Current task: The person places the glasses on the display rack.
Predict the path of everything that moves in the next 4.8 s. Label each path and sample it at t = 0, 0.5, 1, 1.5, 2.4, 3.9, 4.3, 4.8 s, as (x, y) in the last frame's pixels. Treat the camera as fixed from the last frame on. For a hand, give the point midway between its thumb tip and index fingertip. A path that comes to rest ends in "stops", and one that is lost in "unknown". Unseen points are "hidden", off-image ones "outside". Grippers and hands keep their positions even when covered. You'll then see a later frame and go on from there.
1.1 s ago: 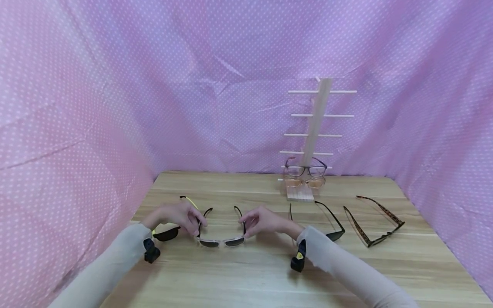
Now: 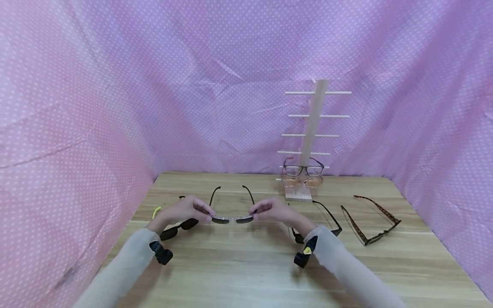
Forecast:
clear-framed sunglasses with blue lenses: (233, 219) (244, 205) (264, 197) (282, 194) (310, 186) (309, 165) (308, 163) (307, 161)
left hand: (210, 221) (221, 204) (240, 196) (257, 192) (287, 181) (286, 159) (285, 158) (285, 155)
right hand: (250, 217) (263, 204) (286, 196) (306, 192) (334, 185) (330, 162) stops

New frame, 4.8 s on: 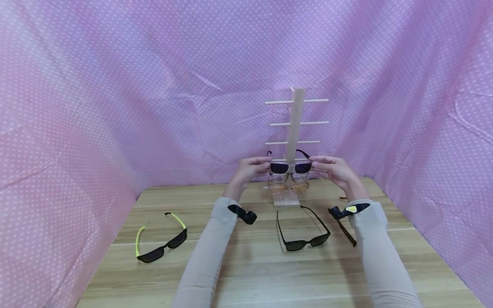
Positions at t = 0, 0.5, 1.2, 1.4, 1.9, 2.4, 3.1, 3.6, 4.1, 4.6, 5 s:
left hand: (269, 162) (268, 159) (269, 158) (268, 158) (268, 160) (267, 160) (266, 164) (270, 188) (273, 211) (277, 230) (281, 239)
right hand: (312, 163) (312, 158) (311, 158) (310, 156) (310, 157) (312, 157) (317, 161) (311, 183) (314, 208) (318, 220) (320, 226)

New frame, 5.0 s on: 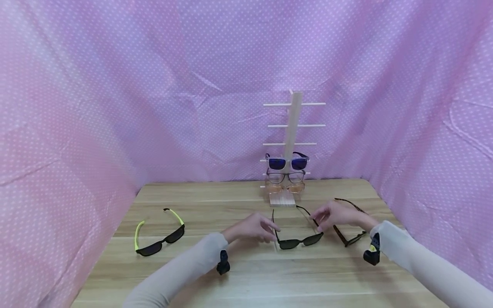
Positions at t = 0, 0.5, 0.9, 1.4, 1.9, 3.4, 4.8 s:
black sunglasses: (300, 241) (300, 241) (297, 241) (295, 231) (293, 223) (296, 198) (293, 174)
left hand: (276, 238) (281, 246) (279, 247) (275, 233) (273, 222) (270, 197) (264, 171)
right hand: (314, 227) (317, 235) (316, 236) (315, 229) (313, 221) (321, 192) (320, 168)

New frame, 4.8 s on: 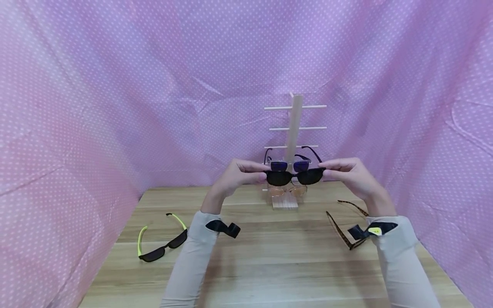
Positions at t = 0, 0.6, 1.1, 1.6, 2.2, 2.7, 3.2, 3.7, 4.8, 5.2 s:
black sunglasses: (295, 176) (295, 165) (295, 158) (291, 153) stops
left hand: (265, 174) (268, 162) (269, 156) (266, 148) (266, 146) (267, 147) (268, 147) (267, 147) (265, 150) (263, 156)
right hand: (322, 171) (322, 160) (319, 150) (315, 148) (311, 146) (312, 147) (313, 147) (313, 146) (314, 149) (317, 155)

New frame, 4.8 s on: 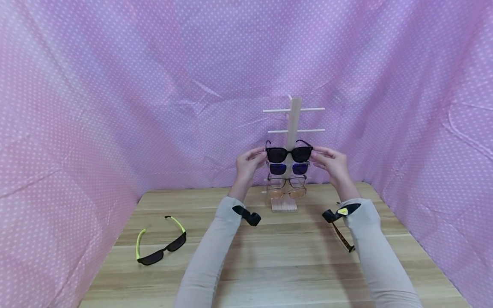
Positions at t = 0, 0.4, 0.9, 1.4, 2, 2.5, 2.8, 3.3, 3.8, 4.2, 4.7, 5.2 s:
tortoiseshell sunglasses: (350, 246) (350, 246) (350, 246) (350, 246) (350, 246) (350, 246) (358, 242) (345, 241) (335, 238) (331, 234) (332, 227) (339, 220)
left hand: (264, 151) (262, 157) (265, 172) (286, 191) (314, 222) (328, 234) (330, 237) (332, 241) (330, 243) (327, 241) (329, 232) (334, 215)
right hand: (312, 150) (315, 157) (327, 173) (347, 192) (366, 212) (374, 224) (372, 225) (365, 227) (358, 227) (358, 228) (364, 224) (372, 214)

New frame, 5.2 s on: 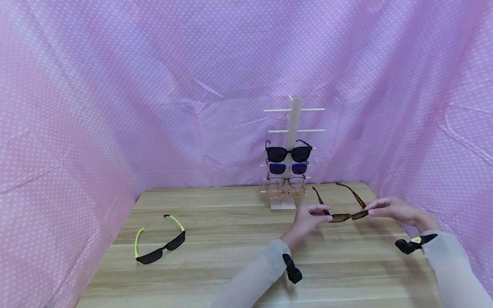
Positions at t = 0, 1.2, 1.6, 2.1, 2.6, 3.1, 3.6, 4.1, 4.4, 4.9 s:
tortoiseshell sunglasses: (350, 216) (355, 176) (348, 171) (333, 171) (312, 167) (306, 158) (301, 147) (298, 141) (298, 138) (297, 136)
left hand: (333, 214) (331, 169) (319, 167) (301, 169) (280, 162) (273, 155) (269, 143) (268, 135) stops
right hand: (370, 214) (383, 177) (377, 170) (361, 168) (339, 165) (332, 158) (331, 145) (326, 138) (324, 135) (322, 133)

